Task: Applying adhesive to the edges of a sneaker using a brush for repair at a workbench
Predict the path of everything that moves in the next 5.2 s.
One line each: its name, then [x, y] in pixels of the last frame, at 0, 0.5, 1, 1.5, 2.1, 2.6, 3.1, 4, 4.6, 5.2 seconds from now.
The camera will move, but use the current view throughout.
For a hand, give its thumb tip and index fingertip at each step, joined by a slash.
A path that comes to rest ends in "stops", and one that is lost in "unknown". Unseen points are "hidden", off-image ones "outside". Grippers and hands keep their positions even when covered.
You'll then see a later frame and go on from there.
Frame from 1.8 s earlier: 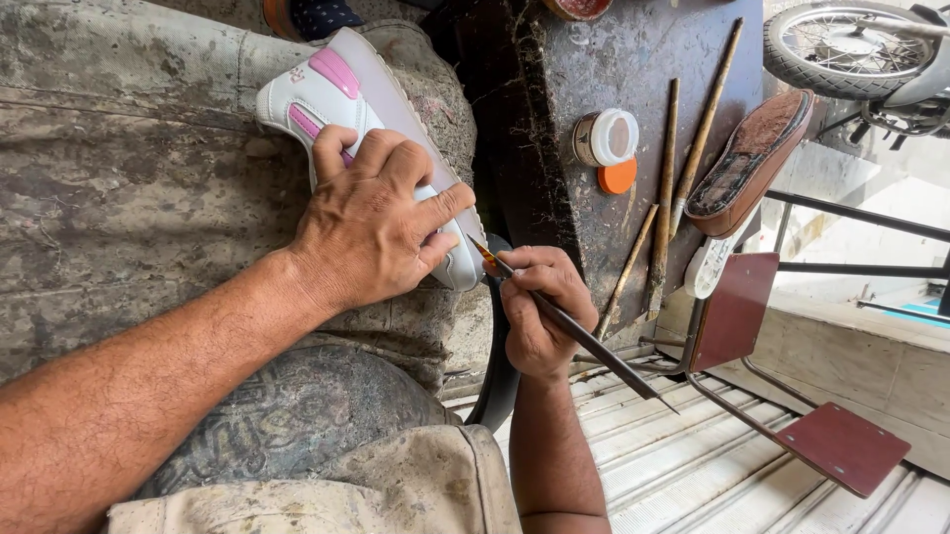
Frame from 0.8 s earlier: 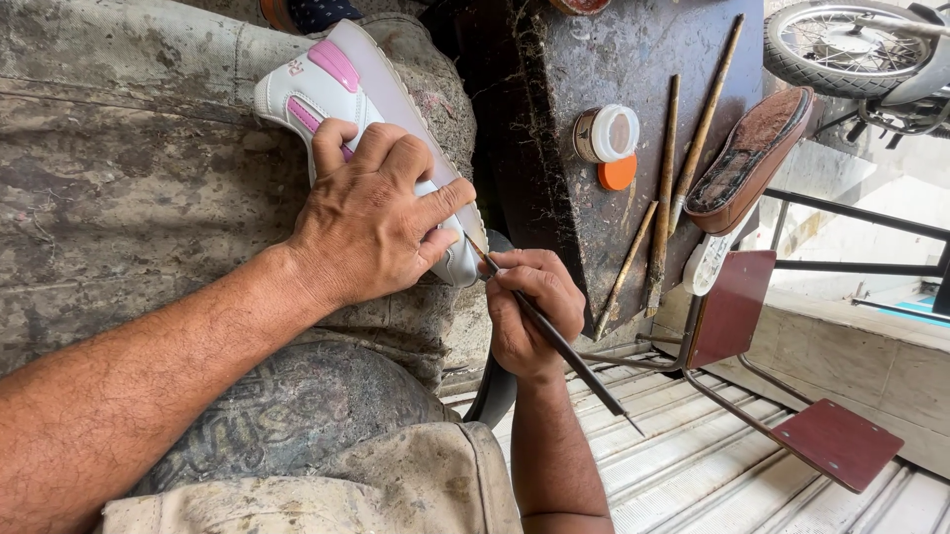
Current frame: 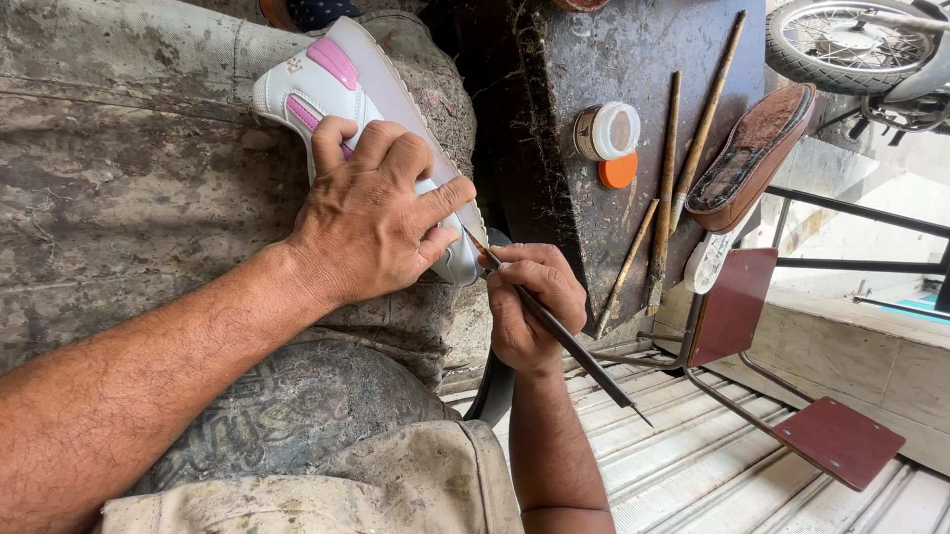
dark-handled brush with orange tip: [558, 329] [553, 341] [564, 334] [554, 326] [555, 343] [568, 344] [691, 284] [725, 176] [602, 328] [569, 325]
right hand: [497, 272]/[501, 276] [492, 273]/[497, 281] [500, 275]/[503, 278] [488, 263]/[494, 268] [494, 277]/[498, 282] [503, 281]/[506, 287] [626, 226]/[632, 224] [670, 153]/[679, 149] [546, 300]/[560, 295] [509, 279]/[516, 282]

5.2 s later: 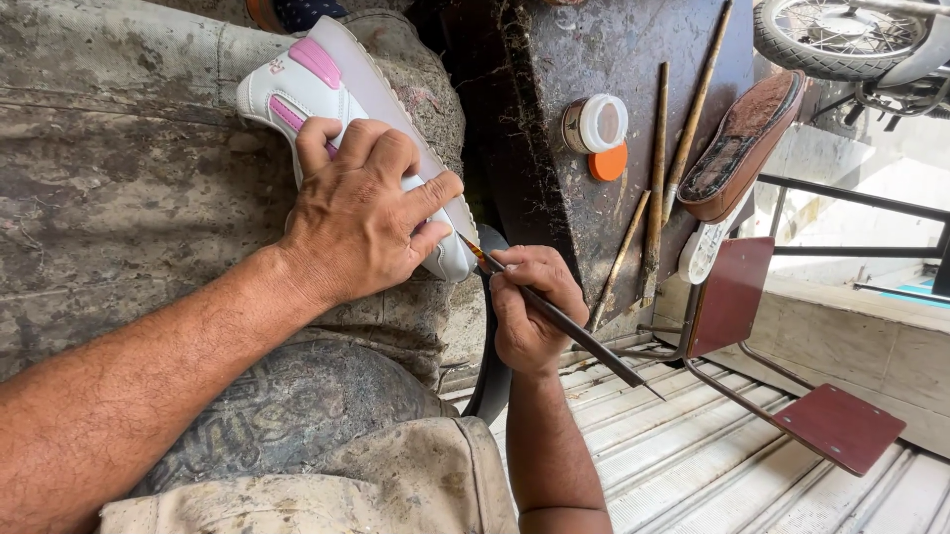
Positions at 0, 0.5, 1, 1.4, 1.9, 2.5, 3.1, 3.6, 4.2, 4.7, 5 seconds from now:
white and pink sneaker: [365, 136] [366, 137] [363, 138] [357, 138] [359, 138] [363, 139] [355, 143] [358, 149] [353, 149] [365, 157] [363, 157]
dark-handled brush with orange tip: [560, 317] [546, 341] [556, 215] [507, 131] [547, 324] [557, 221] [574, 80] [464, 150] [464, 197] [559, 255] [487, 249]
left hand: [437, 218]/[449, 184] [437, 221]/[451, 186] [441, 222]/[450, 185] [439, 218]/[448, 176] [438, 223]/[446, 183] [438, 214]/[452, 184] [439, 228]/[413, 119] [441, 236]/[415, 163] [436, 228]/[417, 162] [423, 248]/[447, 167] [420, 268]/[437, 193]
right hand: [498, 273]/[506, 276] [494, 280]/[498, 289] [485, 226]/[487, 221] [460, 186]/[457, 174] [484, 269]/[501, 280] [487, 225]/[496, 225] [473, 135]/[489, 129] [443, 188]/[475, 192] [457, 220]/[488, 231] [511, 278]/[525, 264] [428, 292]/[481, 223]

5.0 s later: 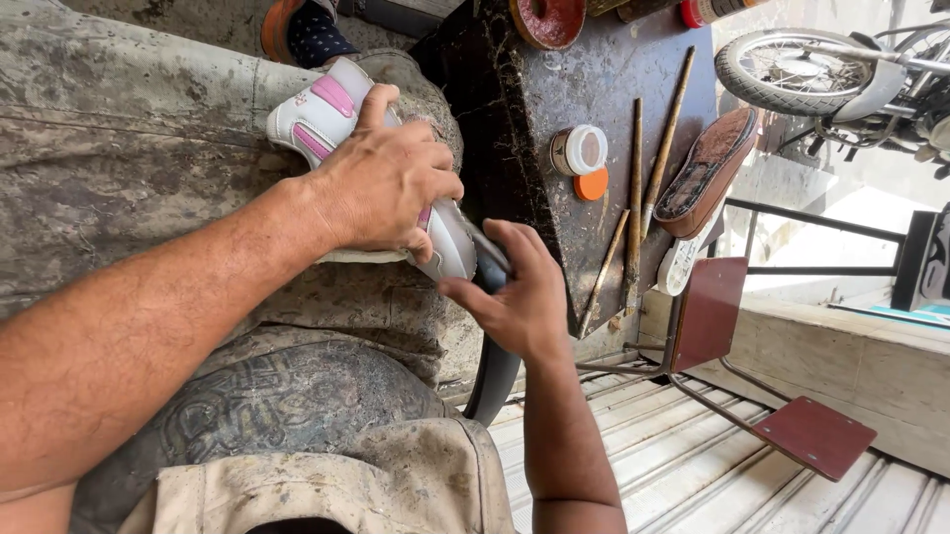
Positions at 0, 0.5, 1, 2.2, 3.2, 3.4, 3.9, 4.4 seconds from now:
white and pink sneaker: [380, 169] [378, 179] [323, 321] [320, 316] [327, 303] [324, 306] [387, 252] [401, 230]
dark-handled brush with orange tip: [490, 249] [449, 259] [456, 368] [430, 246] [414, 281] [430, 299] [455, 282] [491, 250]
left hand: [428, 268]/[444, 202] [417, 221]/[430, 202] [318, 358]/[379, 303] [358, 379]/[383, 301] [325, 288]/[291, 139] [298, 246]/[239, 178] [402, 225]/[334, 118] [418, 216]/[342, 103]
right hand: [438, 287]/[484, 228] [428, 253]/[463, 250] [415, 394]/[432, 389] [401, 246]/[392, 264] [379, 317]/[395, 257] [384, 337]/[403, 258] [437, 303]/[440, 244] [457, 266]/[455, 231]

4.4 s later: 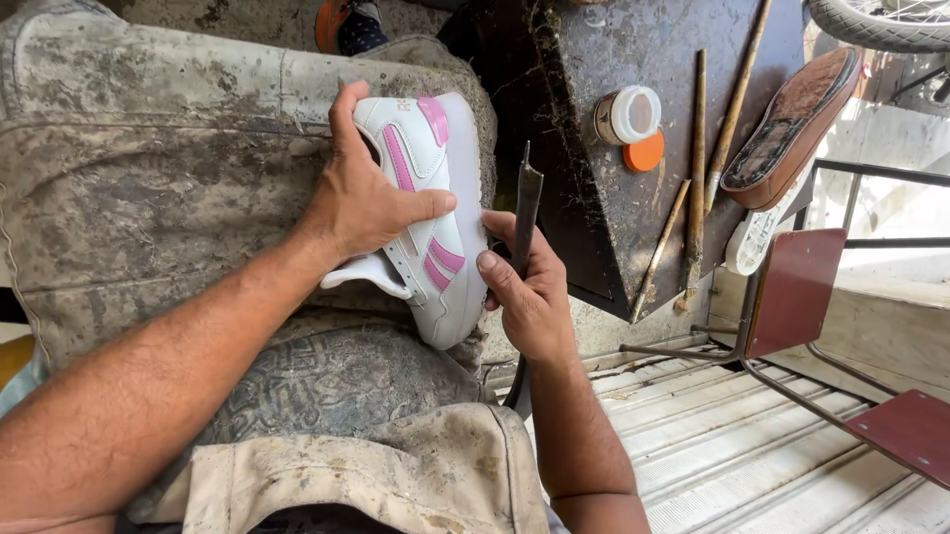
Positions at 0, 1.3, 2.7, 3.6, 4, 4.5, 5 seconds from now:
white and pink sneaker: [427, 220] [427, 229] [438, 150] [430, 107] [439, 130] [436, 143] [441, 145]
dark-handled brush with orange tip: [522, 237] [592, 224] [524, 140] [524, 81] [528, 102] [710, 129] [735, 189]
left hand: [444, 204]/[363, 91] [439, 231]/[355, 106] [454, 131]/[324, 54] [397, 112]/[314, 29] [483, 149]/[471, 119] [478, 159]/[464, 125] [470, 153]/[464, 114]
right hand: [485, 255]/[485, 218] [541, 234]/[547, 234] [507, 141]/[501, 140] [495, 93]/[496, 96] [496, 111]/[488, 107] [661, 102]/[634, 112] [747, 167]/[701, 138]

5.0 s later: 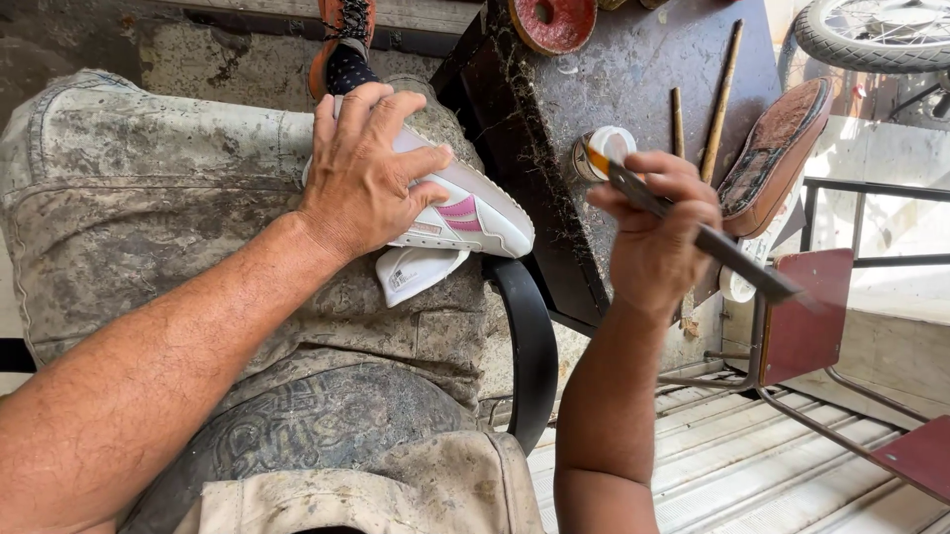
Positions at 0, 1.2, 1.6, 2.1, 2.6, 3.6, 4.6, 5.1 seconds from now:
dark-handled brush with orange tip: [692, 230] [525, 198] [526, 199] [527, 206] [575, 225] [689, 158] [713, 238] [571, 227]
left hand: [449, 200]/[440, 166] [440, 199]/[381, 89] [439, 199]/[385, 94] [449, 194]/[382, 109] [456, 191]/[384, 93] [457, 200]/[372, 98] [449, 208]/[389, 85] [452, 208]/[386, 98]
right hand: [699, 210]/[656, 183] [471, 164]/[499, 180] [472, 165]/[500, 182] [473, 167]/[500, 188] [532, 168]/[551, 180] [636, 160]/[634, 148] [688, 253]/[720, 238] [499, 208]/[508, 205]

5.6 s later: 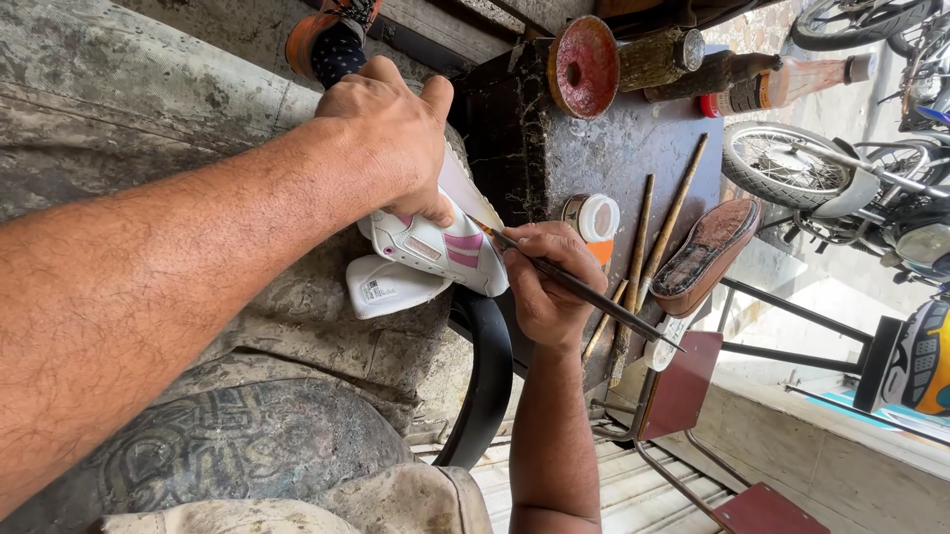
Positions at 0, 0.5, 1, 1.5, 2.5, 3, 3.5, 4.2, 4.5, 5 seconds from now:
dark-handled brush with orange tip: [576, 285] [577, 305] [575, 299] [568, 298] [567, 290] [574, 294] [583, 304] [562, 299] [636, 275] [674, 251]
right hand: [511, 248]/[521, 250] [511, 257]/[517, 262] [509, 249]/[513, 257] [504, 252]/[507, 259] [500, 242]/[502, 250] [511, 251]/[507, 257] [520, 254]/[522, 264] [507, 252]/[503, 260] [565, 252]/[564, 260] [624, 232]/[629, 225]

